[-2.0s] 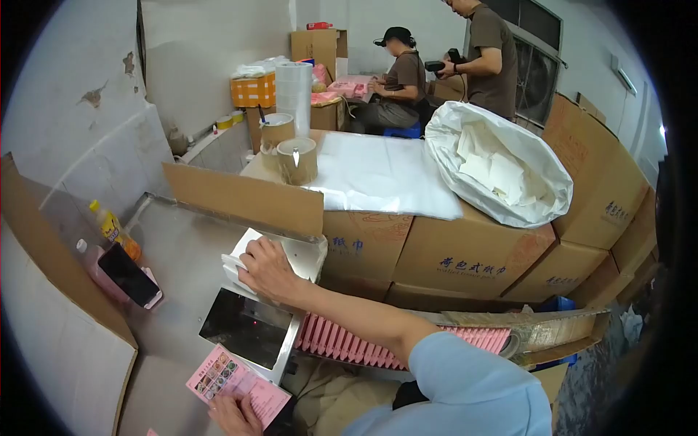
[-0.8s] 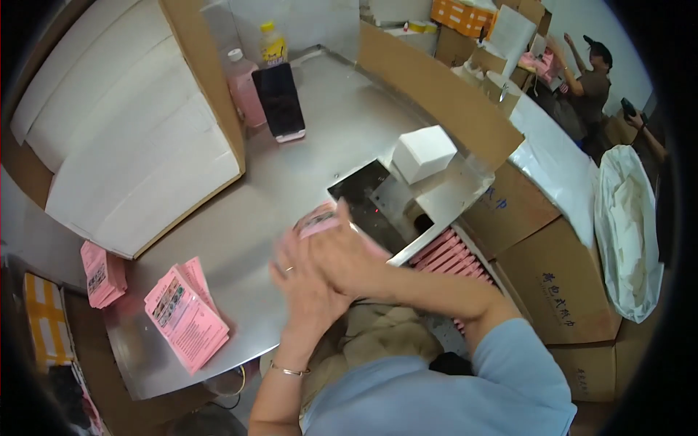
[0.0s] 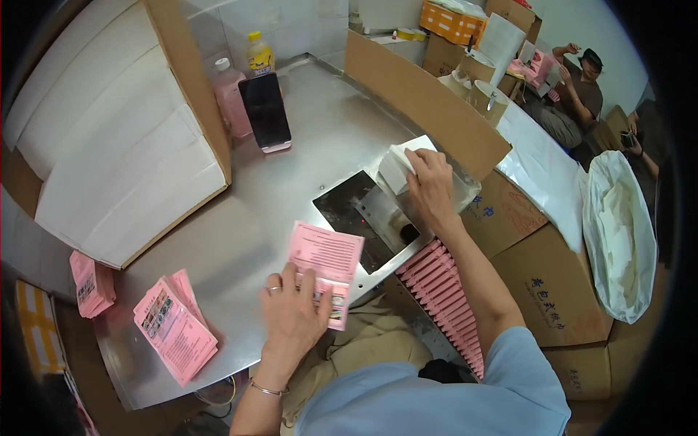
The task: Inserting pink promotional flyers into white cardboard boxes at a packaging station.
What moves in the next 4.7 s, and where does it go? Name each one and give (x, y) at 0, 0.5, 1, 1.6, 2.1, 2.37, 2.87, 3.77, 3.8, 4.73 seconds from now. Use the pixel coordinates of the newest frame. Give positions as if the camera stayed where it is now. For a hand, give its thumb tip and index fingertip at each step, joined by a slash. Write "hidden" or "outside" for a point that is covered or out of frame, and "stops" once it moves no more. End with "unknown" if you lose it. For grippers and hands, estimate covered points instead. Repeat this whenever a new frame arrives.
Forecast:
pink printed tissue pouch: (322, 272) (330, 276) (312, 238) (387, 216) hidden hidden hidden hidden hidden hidden
pink printed tissue pouch: (176, 330) (176, 330) (176, 330) (174, 322) (316, 260) (314, 242) (315, 263) (309, 238) (319, 237) (396, 237)
pink printed tissue pouch: hidden hidden hidden hidden (175, 331) (175, 331) (175, 331) (175, 331) (175, 331) (321, 275)
folded white tissues: hidden hidden hidden (405, 153) (316, 299) (312, 292) (304, 278) hidden hidden hidden
left hand: (330, 294)/(308, 272) (336, 296)/(314, 274) (325, 298)/(308, 251) (175, 345)/(167, 328) (321, 310)/(315, 276) (335, 294)/(314, 251) (322, 279)/(298, 253) (318, 304)/(302, 258) (312, 304)/(298, 259) (325, 301)/(320, 288)
right hand: (403, 169)/(407, 160) (405, 170)/(403, 153) (320, 261)/(315, 244) (398, 167)/(404, 167) (334, 315)/(309, 296) (316, 280)/(309, 266) (387, 178)/(397, 180) (321, 251)/(316, 238) (324, 244)/(318, 232) (397, 192)/(391, 169)

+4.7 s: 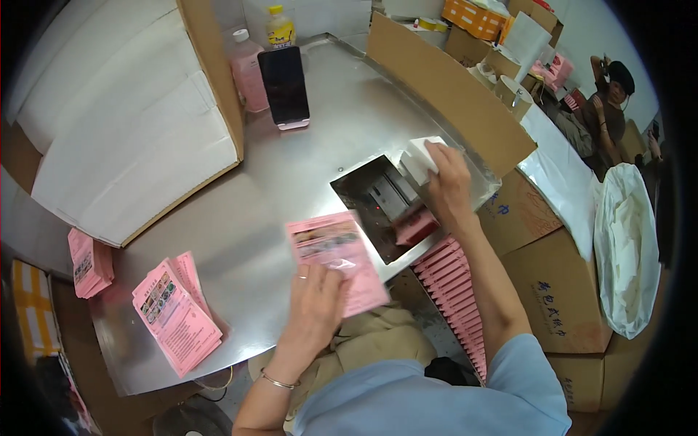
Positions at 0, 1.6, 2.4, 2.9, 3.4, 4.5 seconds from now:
pink printed tissue pouch: (336, 262) (304, 218) (402, 205) hidden hidden hidden
pink printed tissue pouch: (177, 316) hidden hidden (337, 260) (311, 247) (346, 272)
folded white tissues: hidden (437, 164) (434, 156) (441, 152) (309, 238) hidden
folded white tissues: hidden hidden hidden hidden (427, 163) (356, 241)
left hand: (336, 290)/(334, 275) (334, 298)/(327, 250) (170, 305)/(150, 281) (315, 273)/(302, 267) (307, 275)/(278, 246) (331, 300)/(319, 263)
right hand: (419, 180)/(415, 156) (313, 246)/(308, 233) (408, 170)/(415, 174) (413, 174)/(416, 155) (289, 283)/(284, 271) (383, 259)/(373, 243)

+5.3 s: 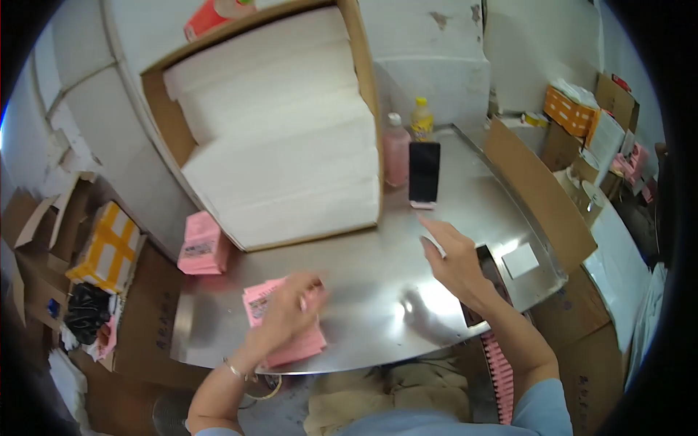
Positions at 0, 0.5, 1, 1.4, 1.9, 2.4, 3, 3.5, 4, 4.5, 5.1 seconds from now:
long stack of white tissues: (281, 158) (280, 147) (274, 150) (272, 150) (268, 146) (325, 148) (398, 232) (409, 226) (423, 242) (456, 223) (439, 220)
left hand: (326, 294)/(322, 270) (232, 184)/(195, 177) (220, 181)/(193, 176) (220, 182)/(195, 175) (227, 184)/(206, 155) (262, 195)/(245, 175) (343, 257)/(332, 231) (335, 264)/(304, 226) (351, 266)/(329, 239) (414, 262)/(405, 242) (471, 248)/(489, 217)
right hand: (426, 244)/(425, 217) (357, 151)/(385, 121) (346, 139)/(372, 119) (341, 143)/(366, 113) (310, 155)/(325, 119) (340, 189)/(368, 149) (441, 219)/(448, 213) (435, 218)/(458, 187) (446, 229)/(454, 200) (499, 232)/(507, 213) (484, 233)/(498, 215)

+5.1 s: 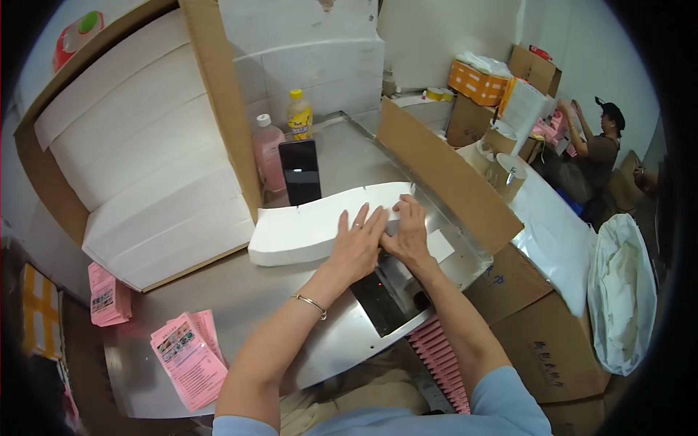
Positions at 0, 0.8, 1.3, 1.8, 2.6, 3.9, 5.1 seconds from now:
pink printed tissue pouch: (190, 361) (190, 361) (190, 361) (190, 361) (190, 361) (187, 353) (347, 331)
thin pile of white tissues: (440, 246) (440, 246) (440, 246) (440, 246) (461, 202) hidden hidden
long stack of white tissues: (327, 225) (296, 232) (305, 232) (284, 248) (346, 207) (390, 168) (390, 168)
short stack of white tissues: hidden (374, 196) (419, 209) stops
short stack of white tissues: hidden hidden hidden (327, 218) (408, 184) stops
folded white tissues: hidden hidden hidden hidden hidden (449, 216) (398, 245)
left hand: (371, 248)/(385, 212) (339, 263)/(350, 229) (279, 238)/(255, 220) (299, 254)/(257, 240) (333, 206)/(337, 209) (201, 363)/(182, 342) (344, 352)/(338, 336)
right hand: (385, 227)/(398, 206) (375, 227)/(378, 212) (337, 251)/(343, 204) (331, 249)/(334, 226) (464, 213)/(463, 204) (449, 231)/(444, 217) (410, 277)/(404, 257)

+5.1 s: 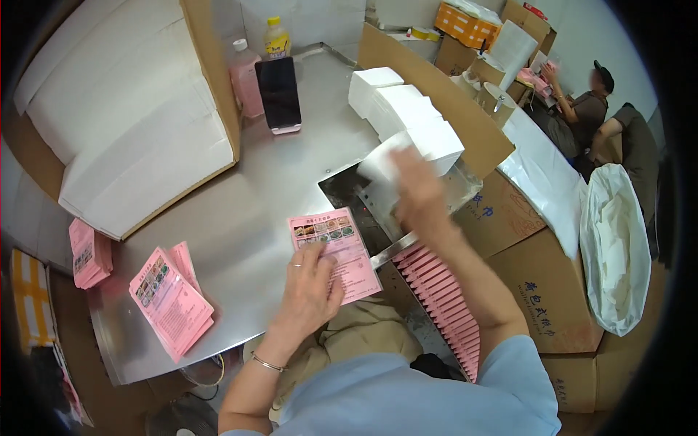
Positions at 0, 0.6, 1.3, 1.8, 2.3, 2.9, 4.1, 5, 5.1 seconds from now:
pink printed tissue pouch: (334, 255) (301, 246) (324, 241) (362, 205) (393, 215) hidden hidden hidden hidden
pink printed tissue pouch: (171, 302) (171, 302) (171, 302) (171, 302) (260, 254) (306, 252) (362, 206) hidden hidden
pink printed tissue pouch: hidden hidden hidden hidden (173, 298) (173, 298) (173, 298) (320, 230) (322, 232)
folded white tissues: (385, 159) (290, 234) hidden hidden hidden hidden hidden hidden hidden
folded white tissues: hidden (434, 133) (319, 282) hidden hidden hidden hidden hidden hidden
folded white tissues: hidden hidden (440, 141) (440, 141) (435, 139) (312, 232) hidden hidden hidden
folded white tissues: hidden hidden hidden hidden hidden (439, 146) (439, 146) (331, 247) (331, 230)
left hand: (332, 281)/(324, 262) (317, 267)/(295, 240) (323, 282)/(309, 238) (246, 314)/(244, 300) (264, 284)/(266, 275) (319, 273)/(303, 238) (295, 297)/(293, 264) (332, 286)/(317, 239) (336, 286)/(317, 236)
right hand: (399, 194)/(393, 172) (412, 163)/(419, 147) (333, 293)/(316, 281) (380, 212)/(384, 209) (433, 154)/(432, 141) (356, 234)/(353, 222) (365, 215)/(364, 205) (334, 271)/(321, 252) (332, 251)/(321, 230)

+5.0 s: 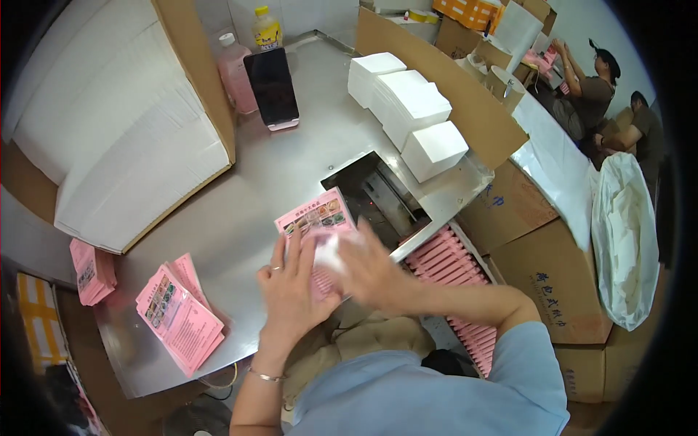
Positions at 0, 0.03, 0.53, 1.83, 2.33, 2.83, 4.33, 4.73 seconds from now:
pink printed tissue pouch: (318, 234) (320, 236) (314, 244) (389, 202) hidden hidden hidden hidden
pink printed tissue pouch: (179, 317) (179, 317) (179, 317) (175, 313) (338, 259) (315, 247) (339, 219) (392, 202)
folded white tissues: (330, 253) (329, 235) hidden hidden hidden hidden hidden hidden
folded white tissues: hidden hidden hidden (430, 137) (330, 254) (290, 239) hidden hidden
left hand: (336, 290)/(315, 244) (340, 290)/(316, 241) (337, 267)/(315, 236) (174, 339)/(162, 325) (338, 290)/(329, 262) (312, 267)/(291, 240) (304, 297)/(300, 258) (178, 337)/(166, 326)
right hand: (336, 277)/(321, 258) (333, 255)/(319, 234) (416, 156)/(422, 153) (411, 157)/(419, 147) (346, 275)/(329, 248) (375, 184)/(388, 177) (333, 223)/(332, 214) (415, 163)/(423, 161)

